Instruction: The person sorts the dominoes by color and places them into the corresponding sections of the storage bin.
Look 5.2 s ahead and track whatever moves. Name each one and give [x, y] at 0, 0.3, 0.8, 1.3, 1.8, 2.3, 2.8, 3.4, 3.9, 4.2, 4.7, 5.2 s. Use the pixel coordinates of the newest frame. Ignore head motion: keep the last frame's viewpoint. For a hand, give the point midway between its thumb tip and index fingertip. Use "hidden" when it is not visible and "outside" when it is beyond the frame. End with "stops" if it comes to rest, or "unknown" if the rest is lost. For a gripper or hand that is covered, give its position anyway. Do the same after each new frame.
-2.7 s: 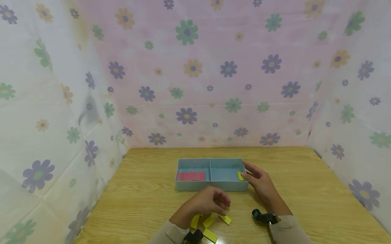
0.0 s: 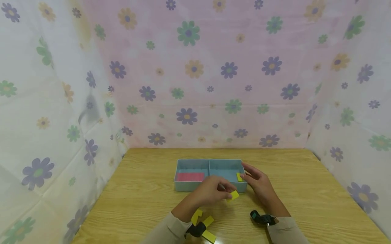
yellow domino: [233, 197] [234, 186] [233, 173] [233, 168] [234, 167] [233, 169] [234, 169] [233, 170] [233, 172] [234, 172] [233, 178] [233, 178]
left hand: [239, 195] [239, 184] [236, 170] [237, 165] [237, 164] [237, 165] [238, 166] [238, 167] [238, 168] [238, 169] [238, 169] [235, 164]

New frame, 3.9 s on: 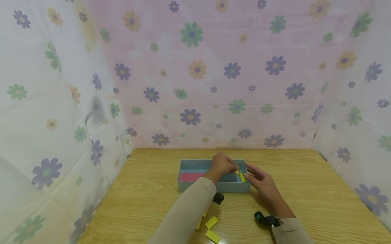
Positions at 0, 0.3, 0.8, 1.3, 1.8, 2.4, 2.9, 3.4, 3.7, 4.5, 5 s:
left hand: [242, 169] [242, 170] [242, 169] [239, 165] [242, 164] [240, 163] [239, 162] [237, 161] [233, 161] [219, 172] [221, 188]

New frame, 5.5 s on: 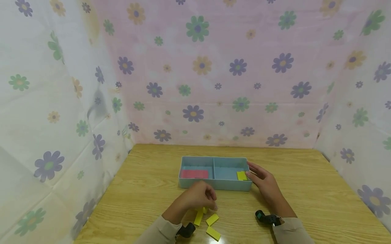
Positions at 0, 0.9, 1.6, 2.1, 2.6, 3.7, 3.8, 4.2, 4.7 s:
yellow domino: [212, 220] [213, 216] [215, 213] [216, 212] [217, 213] [226, 194] [227, 192] [227, 183] [231, 175]
left hand: [220, 207] [218, 214] [220, 214] [220, 214] [222, 214] [231, 195] [232, 192] [232, 183] [235, 175]

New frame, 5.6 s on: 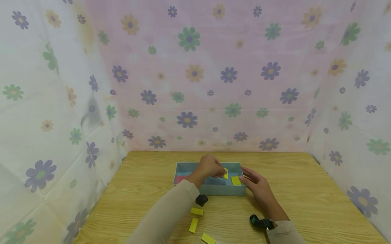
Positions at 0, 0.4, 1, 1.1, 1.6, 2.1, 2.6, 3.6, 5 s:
yellow domino: [225, 174] [227, 175] [229, 177] [229, 178] [229, 180] [229, 181] [230, 180] stops
left hand: [230, 173] [232, 173] [233, 175] [233, 175] [233, 173] [235, 167] [235, 165] [236, 165] [220, 174]

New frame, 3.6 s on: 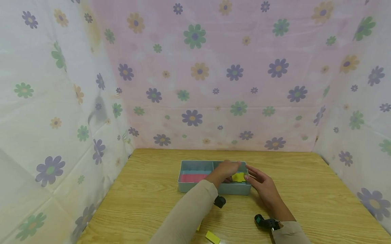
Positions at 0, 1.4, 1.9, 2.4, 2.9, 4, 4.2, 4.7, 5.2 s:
yellow domino: [213, 237] [213, 237] [213, 237] [213, 237] [214, 238] [217, 223] [218, 220] [219, 217] [219, 217]
left hand: [241, 164] [225, 173] [222, 203] [219, 230] [216, 236] [221, 222] [221, 220] [224, 219] [225, 220]

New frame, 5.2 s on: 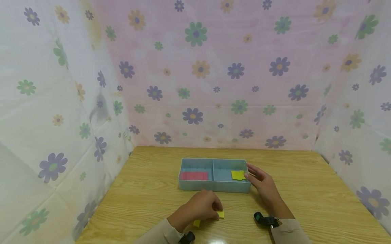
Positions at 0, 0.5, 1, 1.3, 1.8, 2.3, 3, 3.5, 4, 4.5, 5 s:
yellow domino: [219, 214] [219, 214] [221, 213] [222, 209] [224, 198] [226, 189] [229, 174] [230, 169] [229, 166] stops
left hand: [225, 217] [225, 218] [225, 216] [227, 212] [229, 201] [231, 190] [233, 174] [234, 169] [233, 167] stops

